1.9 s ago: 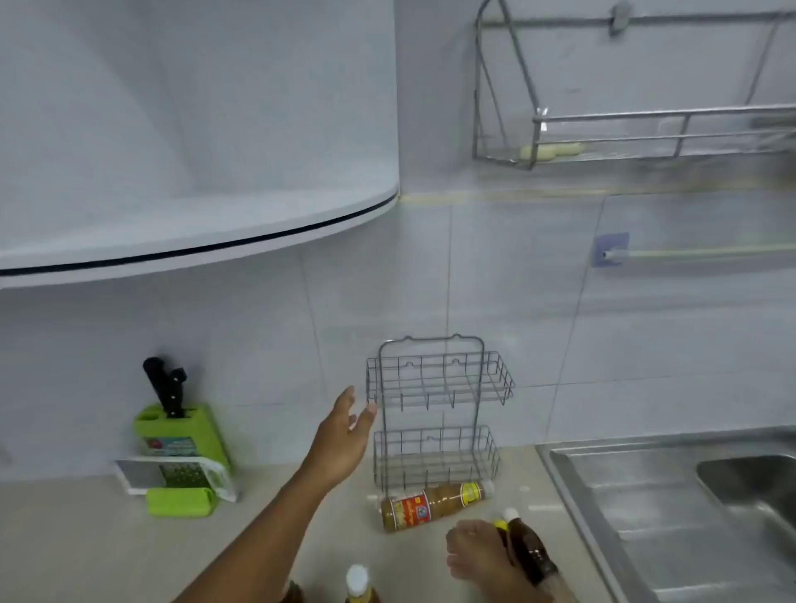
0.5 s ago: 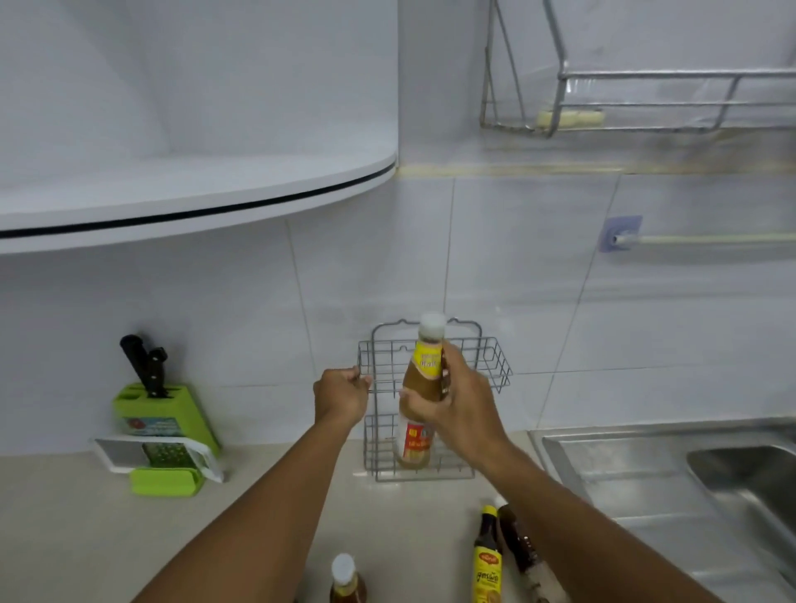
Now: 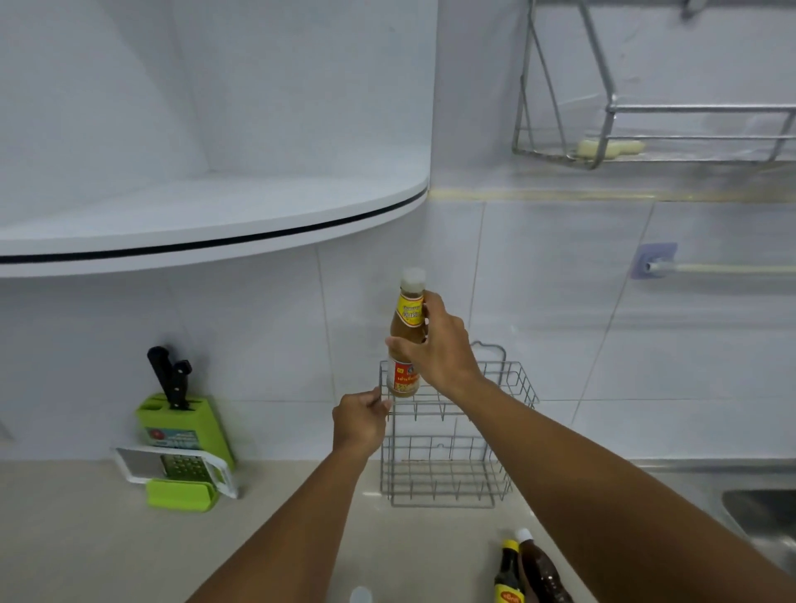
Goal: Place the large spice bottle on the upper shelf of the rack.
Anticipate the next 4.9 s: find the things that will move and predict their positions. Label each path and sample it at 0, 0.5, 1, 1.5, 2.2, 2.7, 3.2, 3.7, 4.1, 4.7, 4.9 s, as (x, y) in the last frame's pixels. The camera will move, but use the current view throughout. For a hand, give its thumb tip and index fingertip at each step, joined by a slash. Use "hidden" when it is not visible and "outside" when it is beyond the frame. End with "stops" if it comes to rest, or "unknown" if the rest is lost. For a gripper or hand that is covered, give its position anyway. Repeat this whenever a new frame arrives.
tall tan sauce bottle with red and yellow labels: (405, 336) (396, 350) stops
Maggi bottle with yellow cap and label: (509, 587) (509, 587) (509, 587) outside (482, 370) (441, 365) (433, 372) stops
dark brown sauce bottle with white cap: (545, 578) (545, 578) (545, 578) (545, 578) (545, 578) (545, 578) (545, 578) (545, 578) outside (516, 391) (487, 334)
left hand: (388, 398)/(380, 391) (388, 398)/(382, 390) (394, 411)/(389, 389) (398, 427)/(382, 390) (393, 416)/(389, 388) stops
right hand: (389, 343)/(414, 300) (371, 355)/(403, 317) (459, 420)/(467, 405) outside/(528, 570) (438, 355)/(478, 331) (410, 385)/(443, 344) (414, 406)/(439, 355) (533, 530)/(539, 511) outside/(552, 598) (493, 370)/(499, 352) (472, 334)/(485, 305)

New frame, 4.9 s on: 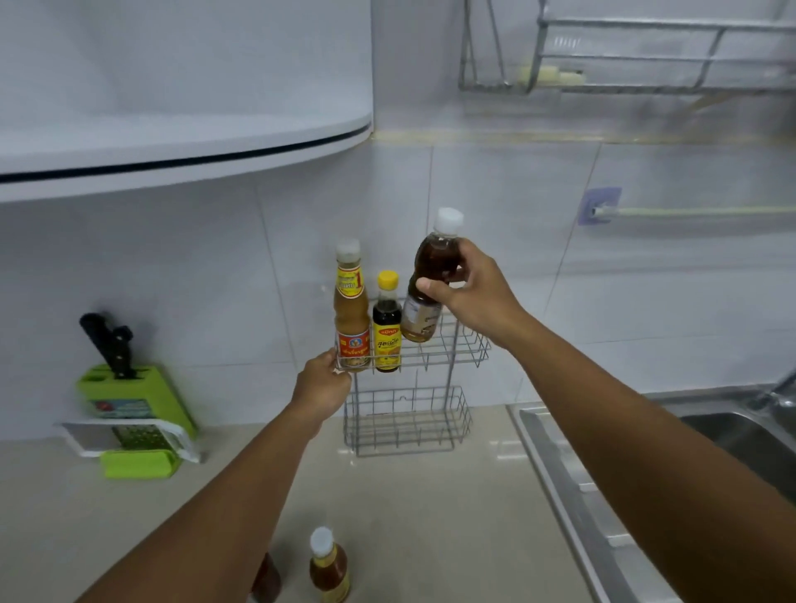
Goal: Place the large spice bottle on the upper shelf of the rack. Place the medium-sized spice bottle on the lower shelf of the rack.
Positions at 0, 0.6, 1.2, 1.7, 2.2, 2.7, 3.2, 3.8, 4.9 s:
dark brown sauce bottle with white cap: (432, 277) (415, 315) stops
ketchup bottle with gold cap: (265, 578) (265, 578) (265, 578) (265, 578) (229, 578) (209, 516) (330, 417) (370, 418) (348, 400)
left hand: (346, 372)/(348, 345) (343, 374)/(341, 343) (309, 376)/(319, 354) (204, 577)/(231, 519) (258, 597)/(249, 562) (250, 533)/(274, 495) (359, 452)/(337, 419) (341, 420)/(319, 381) (341, 443)/(355, 431)
right hand: (419, 280)/(433, 251) (405, 327)/(421, 290) (413, 338)/(445, 293) (216, 544)/(207, 499) (216, 556)/(209, 521) (244, 382)/(269, 388) (340, 330)/(351, 349) (365, 435)/(367, 414) (329, 393)/(355, 368)

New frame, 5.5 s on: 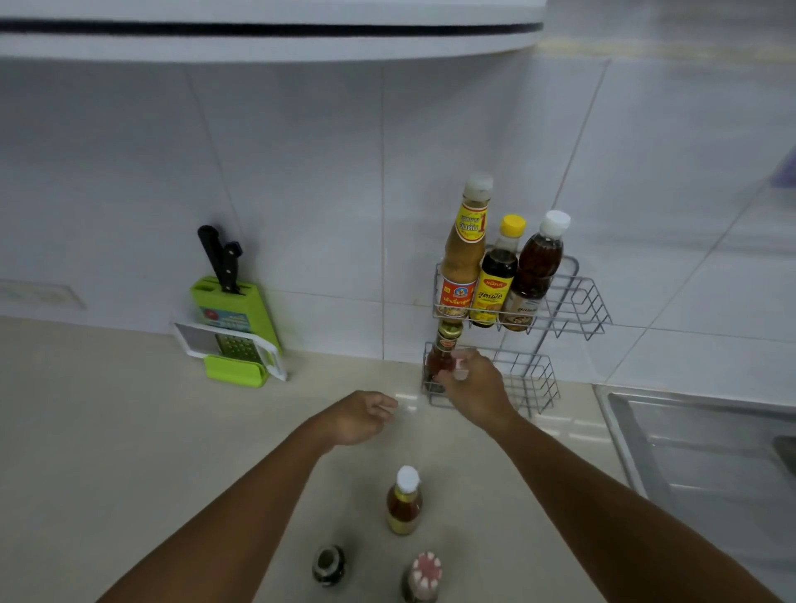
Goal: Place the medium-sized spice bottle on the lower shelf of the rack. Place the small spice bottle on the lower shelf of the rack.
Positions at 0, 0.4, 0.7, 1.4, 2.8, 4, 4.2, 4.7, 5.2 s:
chili sauce bottle with white cap and yellow label: (404, 502) (404, 509) (425, 406) (481, 359) (469, 369) stops
small bottle with green and black label: (328, 566) (328, 566) (328, 566) (328, 566) (328, 566) (328, 566) (328, 566) (331, 560) (312, 526)
left hand: (376, 429)/(392, 414) (378, 516)/(402, 466) (433, 461)/(435, 423) (478, 400)/(463, 345) (432, 406)/(445, 383) (363, 557)/(396, 501) (355, 602)/(387, 531) outside/(342, 583) (307, 582)/(300, 527)
right hand: (431, 380)/(441, 361) (409, 503)/(399, 491) (437, 389)/(439, 371) (507, 308)/(522, 335) (454, 359)/(471, 363) (397, 596)/(400, 529) outside/(399, 550) outside (306, 590)/(311, 555)

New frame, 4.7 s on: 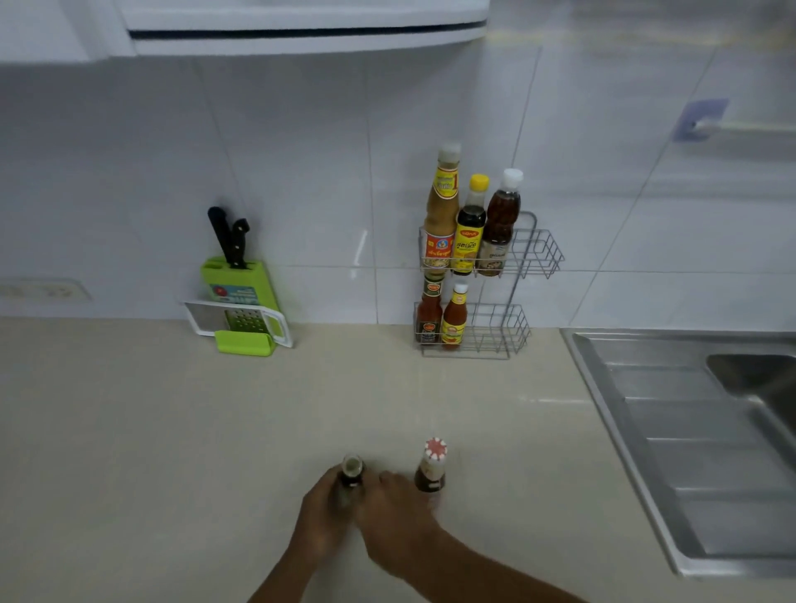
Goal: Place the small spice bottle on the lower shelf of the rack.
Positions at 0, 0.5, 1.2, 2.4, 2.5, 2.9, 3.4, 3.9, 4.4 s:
small bottle with green and black label: (351, 481) (321, 446) (424, 358) (490, 338) (487, 342) (488, 360) (489, 330) (504, 304) (472, 315)
green bottle cap: (377, 502) (344, 475) (453, 294) (519, 277) (512, 275) (512, 290) (516, 295) (522, 301) (478, 298)
left hand: (377, 500)/(365, 484) (340, 471)/(328, 437) (433, 354)/(441, 364) (496, 332)/(490, 344) (495, 339)/(491, 343) (512, 361)/(508, 335) (516, 347)/(481, 315) (421, 328)/(427, 317) (432, 339)/(429, 312)
right hand: (385, 530)/(378, 504) (343, 463)/(342, 445) (456, 298)/(431, 275) (473, 284)/(533, 297) (481, 283)/(508, 296) (477, 300)/(489, 299) (483, 296)/(492, 308) (506, 308)/(516, 307) (461, 299)/(477, 311)

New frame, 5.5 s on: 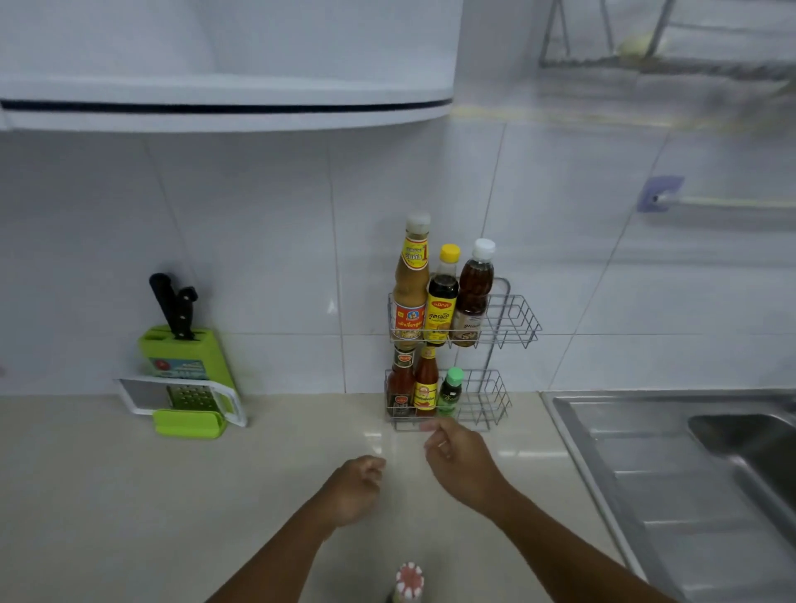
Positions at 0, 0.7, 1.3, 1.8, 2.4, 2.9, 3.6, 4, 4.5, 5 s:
dark sauce bottle with red-and-white cap: (408, 586) (408, 586) (408, 586) (408, 586) (434, 507) (478, 398) (508, 372) (484, 379) (474, 380) (476, 371)
left hand: (374, 488)/(383, 465) (411, 398)/(412, 362) (400, 405)/(396, 373) (369, 546)/(384, 513) (448, 552)/(457, 522) (489, 429)/(467, 393) (482, 440)/(458, 404) (417, 416)/(395, 392) (405, 407)/(398, 390) (400, 412)/(398, 389)
right hand: (436, 440)/(421, 425) (419, 347)/(424, 348) (435, 367)/(434, 358) unknown

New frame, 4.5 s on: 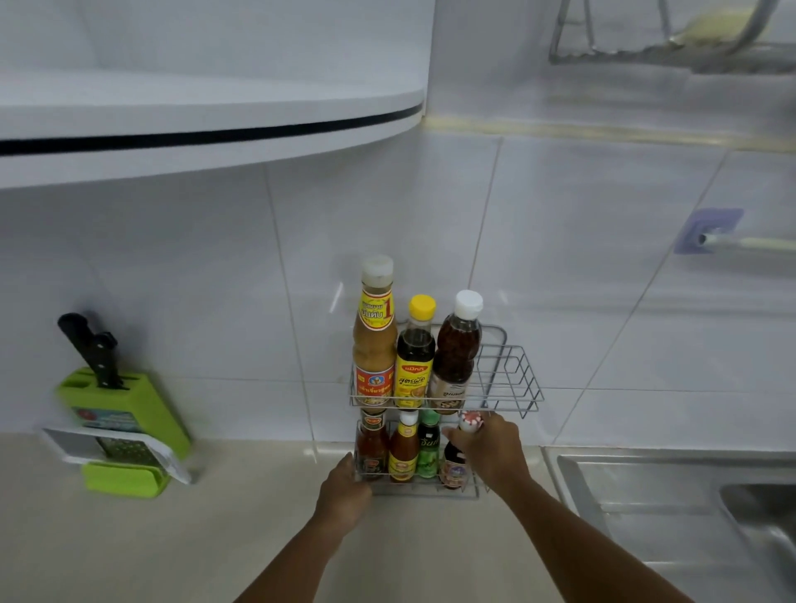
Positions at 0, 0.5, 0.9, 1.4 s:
left hand: (372, 485)/(368, 457) (365, 491)/(369, 455) (358, 499)/(357, 458) (353, 504)/(342, 465)
right hand: (446, 428)/(463, 436) (437, 481)/(437, 462) (423, 467)/(423, 400) (437, 486)/(418, 425)

